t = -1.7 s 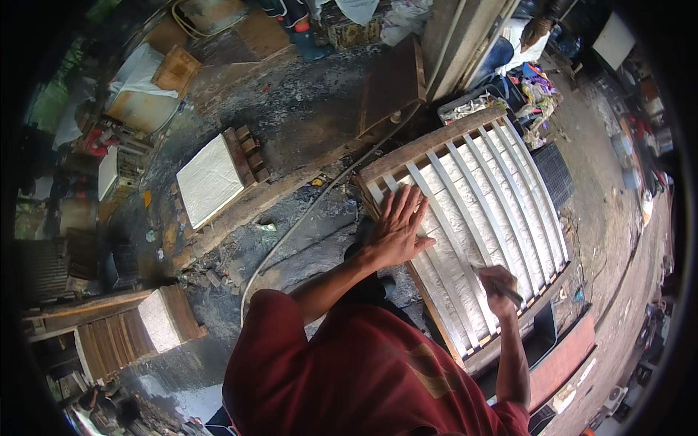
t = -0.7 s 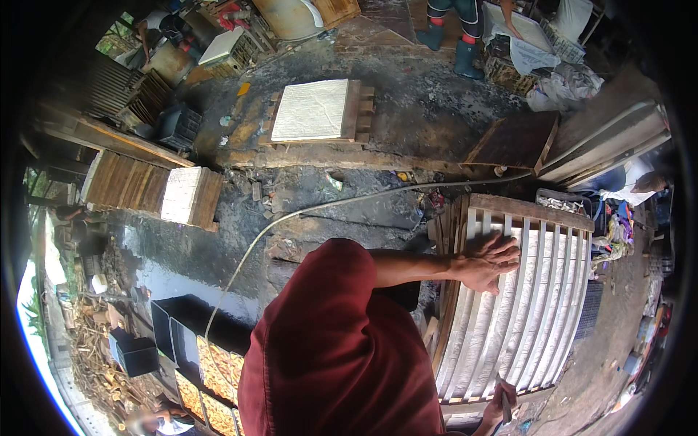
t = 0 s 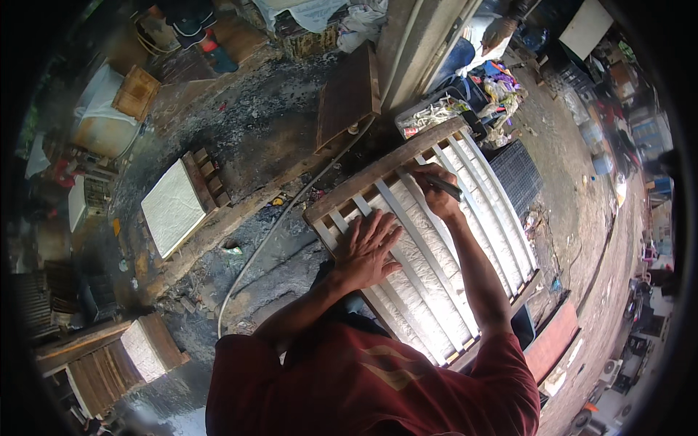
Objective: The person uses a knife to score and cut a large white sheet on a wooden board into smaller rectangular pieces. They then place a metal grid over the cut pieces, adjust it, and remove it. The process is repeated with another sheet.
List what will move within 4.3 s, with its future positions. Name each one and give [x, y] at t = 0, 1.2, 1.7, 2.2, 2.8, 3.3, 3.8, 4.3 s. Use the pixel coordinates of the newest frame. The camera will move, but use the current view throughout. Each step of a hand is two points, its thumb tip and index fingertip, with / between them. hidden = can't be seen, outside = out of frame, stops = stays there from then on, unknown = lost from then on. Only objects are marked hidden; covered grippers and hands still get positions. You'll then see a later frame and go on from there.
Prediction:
kitchen knife with dark handle: [432, 180] [490, 226] [497, 178] [525, 269] [485, 153] [539, 252] [515, 319] [557, 277]
metal slat grid with wooden frame: [431, 240] [431, 240] [431, 240] [431, 240] [431, 240] [431, 240] [441, 242] [433, 217]
left hand: [399, 267]/[398, 227] [394, 254]/[397, 217] [397, 258]/[398, 220] [397, 256]/[398, 219] [396, 259]/[399, 224] [391, 245]/[395, 211] [359, 180]/[346, 162] [323, 138]/[312, 134]
right hand: [419, 179]/[416, 175] [476, 226]/[474, 224] [482, 179]/[481, 175] [513, 260]/[513, 261] [473, 152]/[471, 148] [530, 258]/[530, 258] [510, 315]/[503, 315] [551, 263]/[537, 245]

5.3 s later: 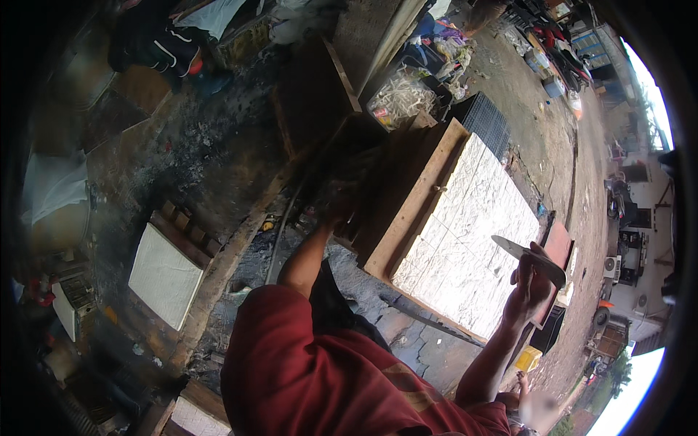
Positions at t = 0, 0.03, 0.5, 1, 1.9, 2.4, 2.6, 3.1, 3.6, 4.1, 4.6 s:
kitchen knife with dark handle: [526, 256] [523, 262] [487, 344] [411, 285] [425, 271] [427, 317] [435, 344] [437, 245] [445, 307] [463, 280] [450, 246]
left hand: [354, 195]/[349, 185] [353, 193]/[349, 183] [405, 299]/[423, 271] [390, 301]/[399, 277] [410, 281]/[411, 247] [409, 295]/[431, 277] [408, 289]/[429, 273] [420, 260]/[422, 223] [428, 303]/[442, 277] [439, 258]/[438, 221] [436, 237]/[434, 205]
right hand: [529, 259]/[528, 249] [526, 265]/[526, 254] [480, 395]/[483, 339] [410, 311]/[419, 287] [425, 298]/[430, 272] [428, 347]/[432, 323] [436, 363]/[443, 340] [435, 270]/[444, 242] [444, 332]/[451, 307] [459, 306]/[473, 282] [450, 270]/[455, 244]

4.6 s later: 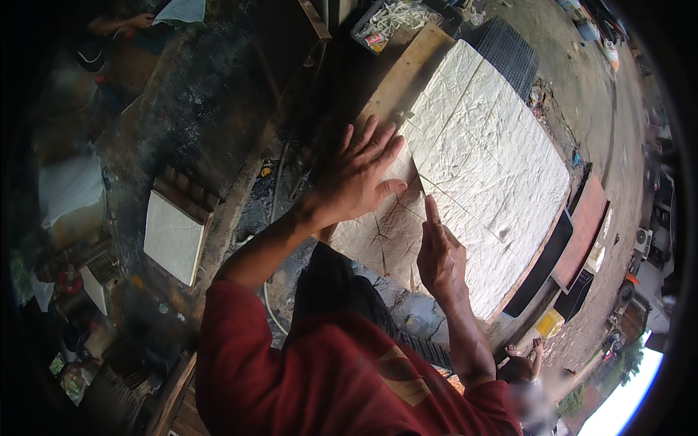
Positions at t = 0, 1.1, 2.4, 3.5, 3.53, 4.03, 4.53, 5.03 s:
kitchen knife with dark handle: [425, 196] [468, 247] [461, 310] [465, 158] [466, 167] [477, 262] [476, 347] [499, 172]
left hand: [401, 184]/[398, 139] [423, 212]/[421, 163] [440, 296]/[452, 266] [431, 123]/[424, 82] [431, 123]/[424, 82] [442, 225]/[439, 189] [456, 296]/[481, 279] [452, 126]/[442, 84]
right hand: [426, 230]/[431, 195] [462, 276]/[479, 251] [460, 333]/[468, 311] [465, 187]/[471, 154] [467, 198]/[473, 166] [474, 288]/[485, 261] [480, 360]/[483, 342] [498, 198]/[507, 170]

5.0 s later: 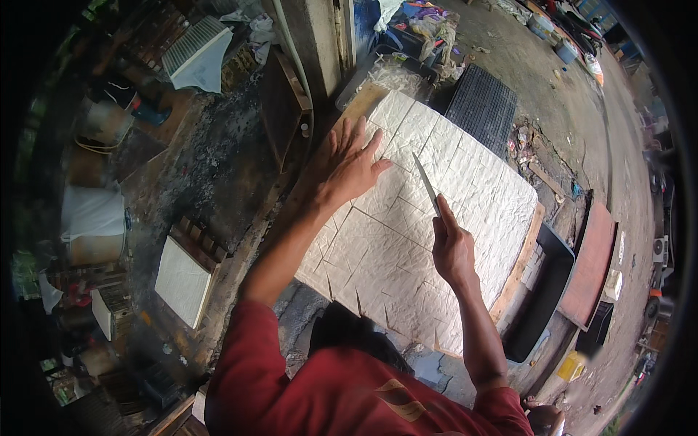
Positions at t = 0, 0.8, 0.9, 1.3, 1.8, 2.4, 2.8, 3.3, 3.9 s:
kitchen knife with dark handle: [433, 197] [431, 218] [436, 235] [455, 300] [470, 368] [444, 177] [412, 117] [450, 213] [473, 308]
left hand: [390, 167]/[379, 133] [388, 178]/[385, 153] [390, 195]/[387, 169] [413, 275]/[411, 247] [445, 341]/[465, 319] [392, 252]/[383, 205] [393, 256]/[386, 209] [391, 251]/[384, 201] unknown
right hand: [437, 222]/[441, 194] [433, 248]/[439, 215] [439, 264]/[445, 231] [456, 323]/[460, 299] [476, 390]/[478, 371] [448, 198]/[452, 174] [417, 135]/[416, 114] [455, 240]/[457, 212] [476, 327]/[480, 305]

